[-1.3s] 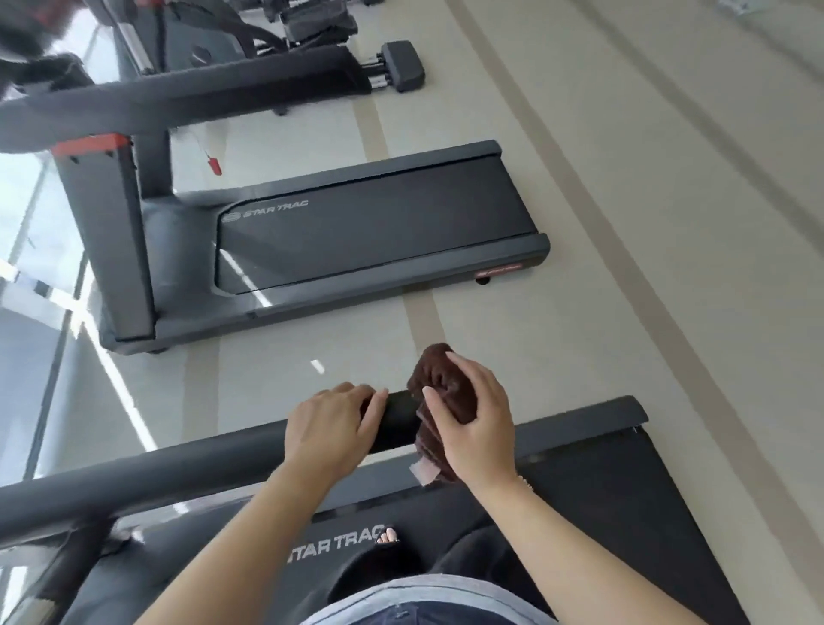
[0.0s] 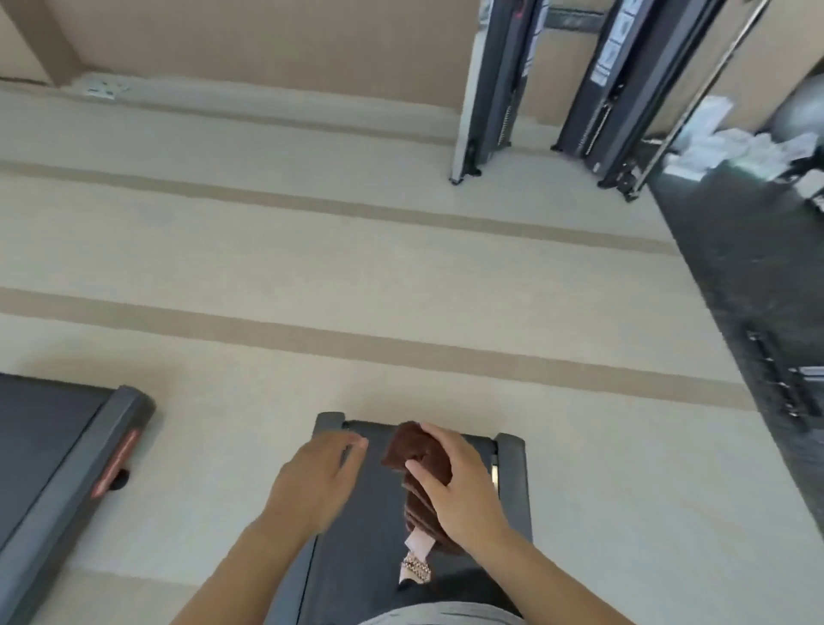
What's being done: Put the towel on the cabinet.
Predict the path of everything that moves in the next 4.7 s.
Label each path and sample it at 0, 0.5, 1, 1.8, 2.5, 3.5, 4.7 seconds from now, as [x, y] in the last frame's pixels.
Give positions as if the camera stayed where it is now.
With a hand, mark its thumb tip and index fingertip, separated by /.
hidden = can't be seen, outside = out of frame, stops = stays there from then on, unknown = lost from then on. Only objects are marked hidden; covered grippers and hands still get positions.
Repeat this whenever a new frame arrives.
brown towel: [421, 479] [435, 303] [421, 172] [372, 92] [301, 30] outside outside
left hand: [359, 440]/[363, 438] [389, 274]/[388, 282] [383, 145]/[387, 156] [352, 78]/[353, 86] [285, 22]/[286, 30] outside outside
right hand: [409, 459]/[415, 423] [429, 290]/[433, 273] [417, 164]/[420, 152] [369, 87]/[369, 82] [297, 27]/[295, 23] outside outside

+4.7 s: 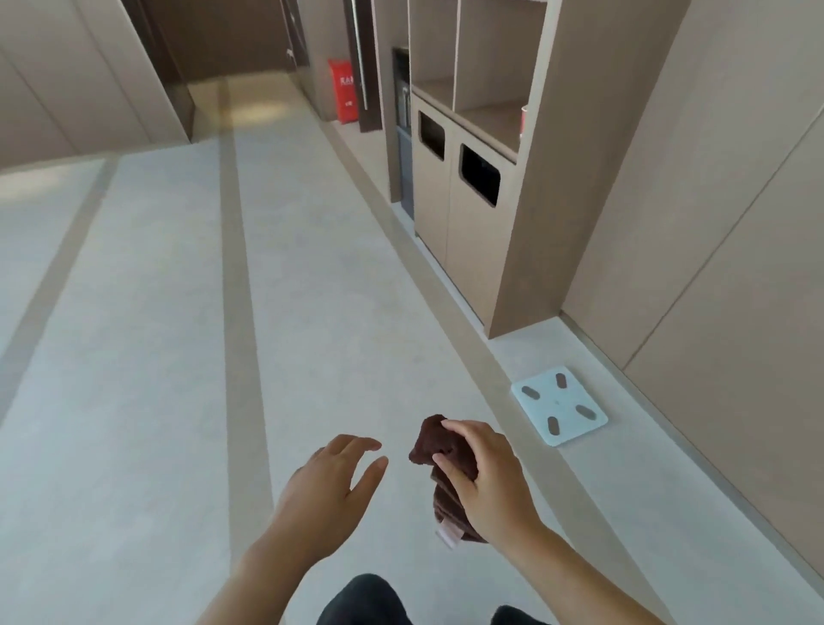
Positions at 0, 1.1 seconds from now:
brown towel: [449, 473] [450, 129]
left hand: [382, 456]/[384, 441] [428, 113]/[429, 120]
right hand: [438, 454]/[441, 425] [447, 122]/[453, 117]

